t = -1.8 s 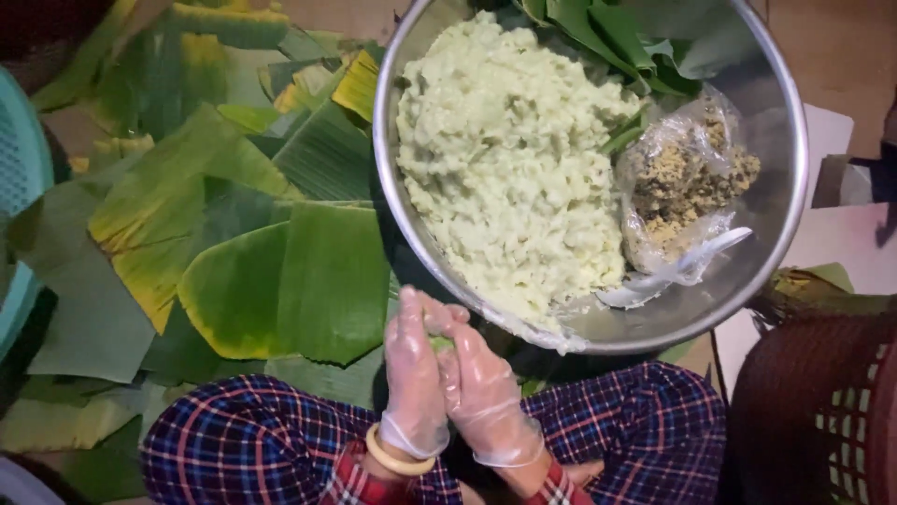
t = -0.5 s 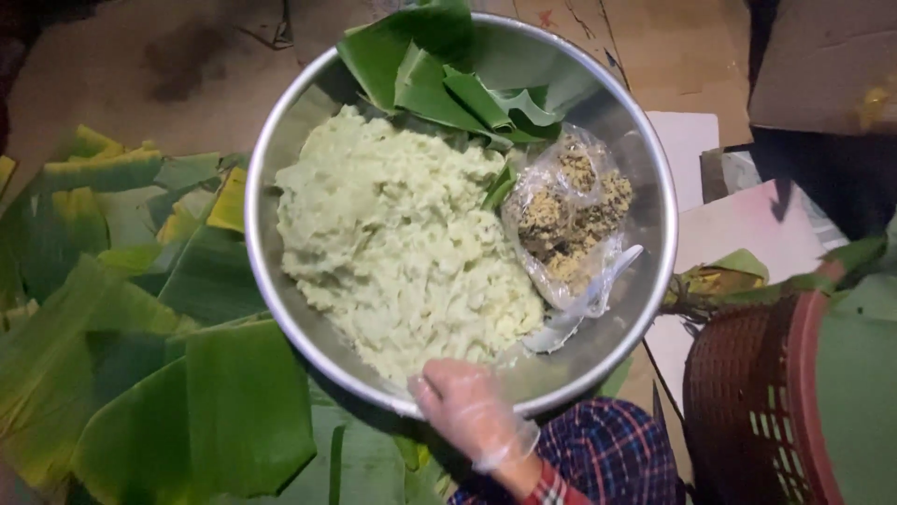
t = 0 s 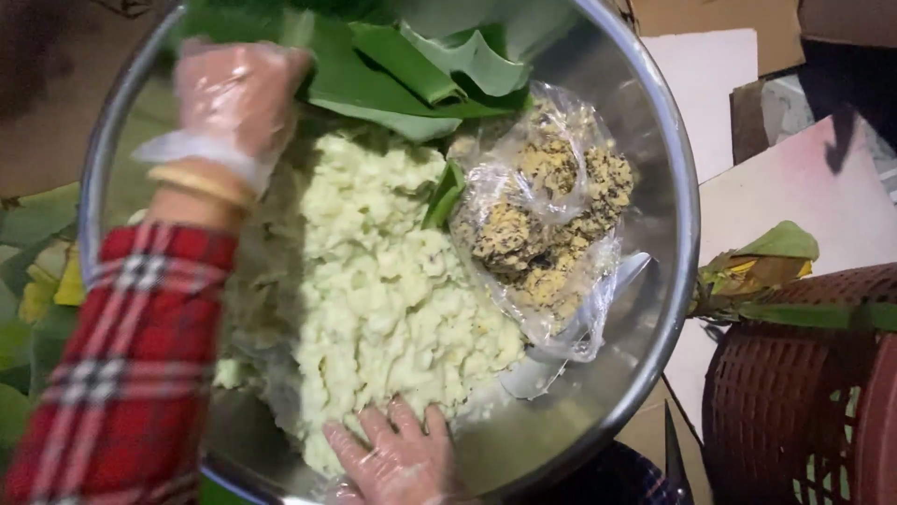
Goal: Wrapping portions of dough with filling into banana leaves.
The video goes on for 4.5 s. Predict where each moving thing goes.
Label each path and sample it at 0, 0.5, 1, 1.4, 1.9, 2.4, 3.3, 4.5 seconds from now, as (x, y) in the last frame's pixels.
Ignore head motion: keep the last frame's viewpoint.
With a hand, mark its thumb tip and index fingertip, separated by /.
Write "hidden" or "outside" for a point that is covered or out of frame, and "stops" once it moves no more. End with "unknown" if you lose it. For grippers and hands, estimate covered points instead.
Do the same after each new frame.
large dark green banana leaf piece: (259, 28) (381, 273) (417, 269) (188, 366) outside stops
smooth banana leaf piece with pale underside: (371, 87) (356, 397) (356, 397) (356, 397) (356, 397) (356, 397) (193, 391) (191, 446)
pale green dough portion: hidden hidden hidden hidden hidden hidden (383, 467) (395, 492)
left hand: (272, 79)/(287, 78) (234, 441)/(213, 366) (317, 307)/(289, 274) (11, 436)/outside (10, 461)/outside (292, 494)/(296, 463) (243, 424)/(255, 453) (223, 504)/(183, 470)
right hand: (338, 497)/(337, 426) (371, 453)/(355, 405) (407, 420)/(415, 417) (359, 453)/(356, 411) (352, 444)/(354, 433) (348, 477)/(364, 487) (373, 462)/(372, 440) (366, 489)/(387, 489)

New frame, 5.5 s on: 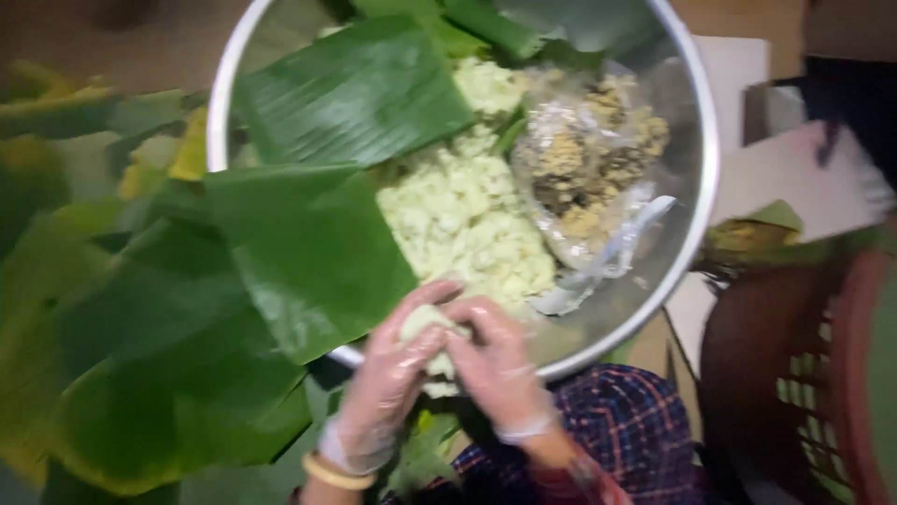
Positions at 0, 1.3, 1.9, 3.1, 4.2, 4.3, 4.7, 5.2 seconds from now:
smooth banana leaf piece with pale underside: (308, 255) (308, 255) (308, 255) (308, 255) (334, 247) (329, 236) (336, 232) (365, 247)
pale green dough portion: (428, 330) (424, 296) (420, 305) (408, 339) (419, 308) (409, 310) (424, 327) (439, 327)
left hand: (447, 336)/(452, 284) (398, 283)/(429, 254) (406, 295)/(407, 251) (387, 302)/(396, 253) (310, 281)/(294, 264) (321, 277)/(302, 258) (313, 255)/(265, 214) (305, 185)/(272, 186)
right hand: (445, 339)/(441, 325) (440, 295)/(434, 282) (430, 283)/(458, 222) (415, 376)/(412, 355) (405, 289)/(412, 244) (394, 301)/(408, 251) (412, 319)/(406, 287) (425, 326)/(415, 287)

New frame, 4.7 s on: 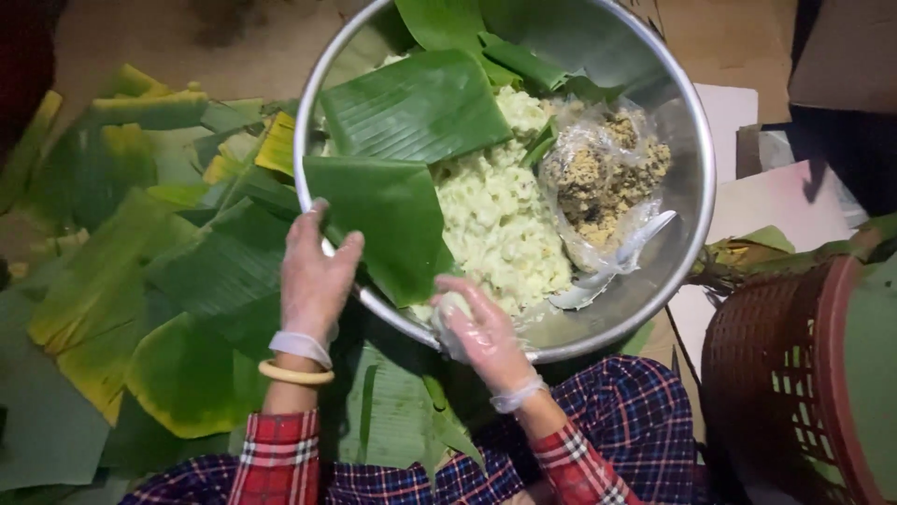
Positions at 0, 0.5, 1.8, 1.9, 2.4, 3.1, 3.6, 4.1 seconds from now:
smooth banana leaf piece with pale underside: (381, 224) (402, 244) (369, 302) (360, 300) (422, 267) (385, 279) (377, 298) (368, 309)
left hand: (360, 243)/(323, 206) (357, 185)/(327, 185) (347, 366)/(373, 323) (366, 364)/(373, 314) (421, 331)/(396, 274) (380, 281)/(416, 279) (375, 298)/(413, 306) (373, 304)/(402, 296)
right hand: (442, 304)/(436, 279) (451, 313)/(444, 279) (364, 376)/(357, 324) (375, 405)/(365, 339) (427, 369)/(408, 317) (410, 336)/(409, 296) (413, 347)/(416, 305) (423, 358)/(408, 343)

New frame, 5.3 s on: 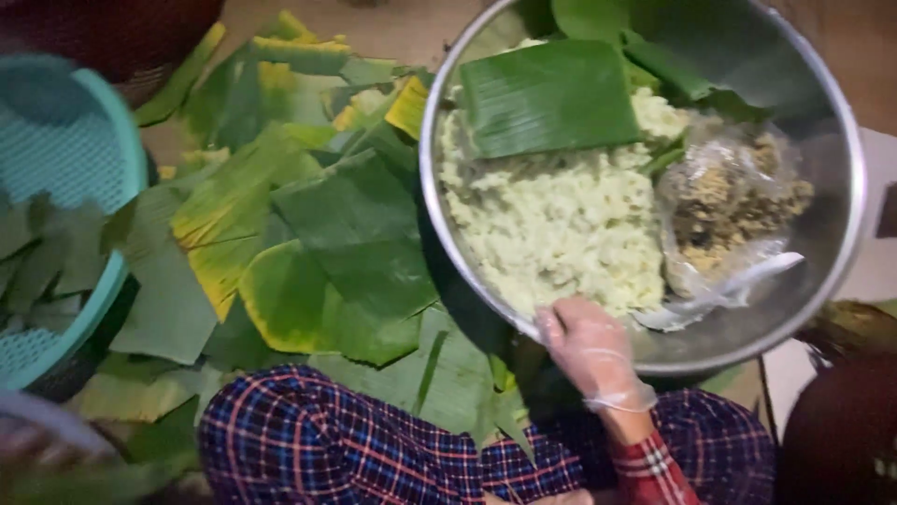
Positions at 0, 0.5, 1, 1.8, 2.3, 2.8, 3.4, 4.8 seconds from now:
ribbed rectangular banana leaf piece: (548, 98) (548, 98) (548, 98) (579, 107) (560, 246) (508, 235) (402, 176) (402, 176)
split bright green banana leaf piece: (589, 18) (589, 18) (589, 18) (589, 18) (589, 18) (589, 18) (589, 18) (432, 213)
right hand: (545, 318)/(556, 323) (544, 319)/(541, 292) (554, 318)/(548, 290) (558, 305)/(565, 289) (555, 305)/(560, 291) (552, 303)/(553, 295) (540, 304)/(542, 302) (534, 305)/(537, 306)

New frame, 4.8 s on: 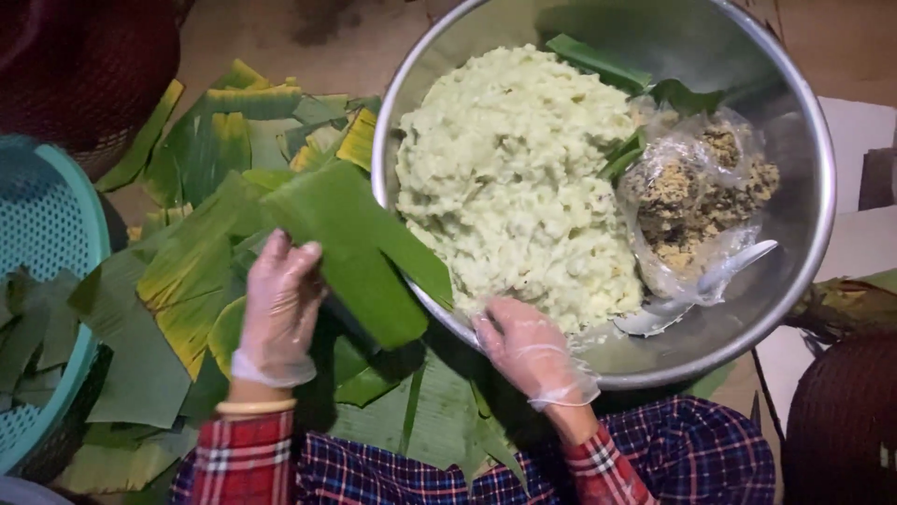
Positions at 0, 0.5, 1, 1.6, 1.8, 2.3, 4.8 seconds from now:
split bright green banana leaf piece: (357, 245) (302, 248) (318, 288) (321, 292) (328, 290) (329, 276) hidden
small dark banana leaf piece: (687, 97) (687, 97) (687, 97) (687, 97) (687, 97) (687, 97) (705, 86)
narrow banana leaf strip: hidden hidden hidden (426, 387) (358, 318) (354, 307) hidden
left hand: (322, 245)/(288, 229) (279, 269)/(261, 242) (279, 329)/(281, 290) (283, 284)/(268, 279) (299, 278)/(262, 282) (327, 282)/(319, 265) (669, 88)/(671, 100)
right hand: (477, 322)/(485, 322) (473, 331)/(477, 330) (455, 393)/(455, 369) (471, 449)/(466, 397) (404, 376)/(402, 326) (371, 353)/(383, 314) (494, 383)/(494, 358)

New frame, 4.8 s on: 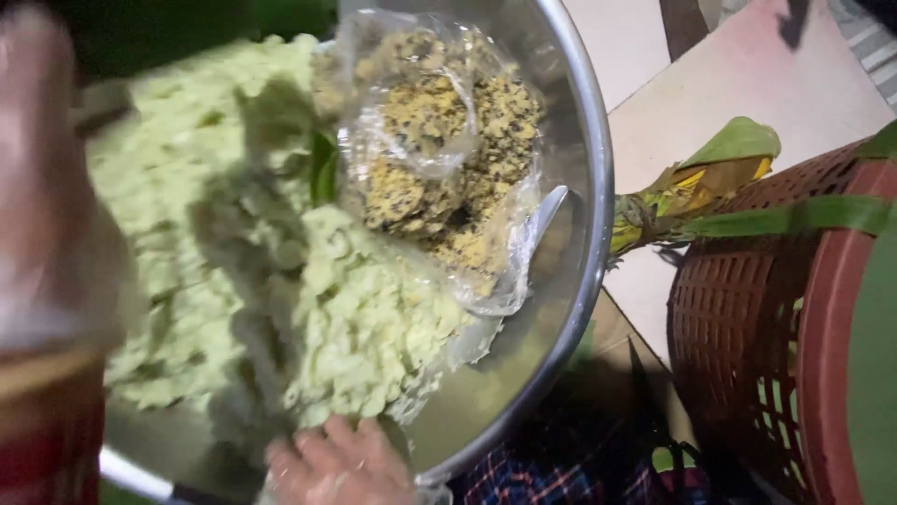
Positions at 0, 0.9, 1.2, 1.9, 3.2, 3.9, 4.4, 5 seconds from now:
small dark banana leaf piece: (196, 31) (266, 453) (295, 433) (297, 371) stops
left hand: (77, 101)/(167, 82) outside/(147, 442) (209, 455)/(213, 395) (336, 205)/(314, 183) unknown
right hand: (284, 486)/(282, 446) (315, 468)/(303, 427) (336, 442)/(322, 403) (371, 319)/(367, 270) (366, 454)/(340, 417) outside outside outside

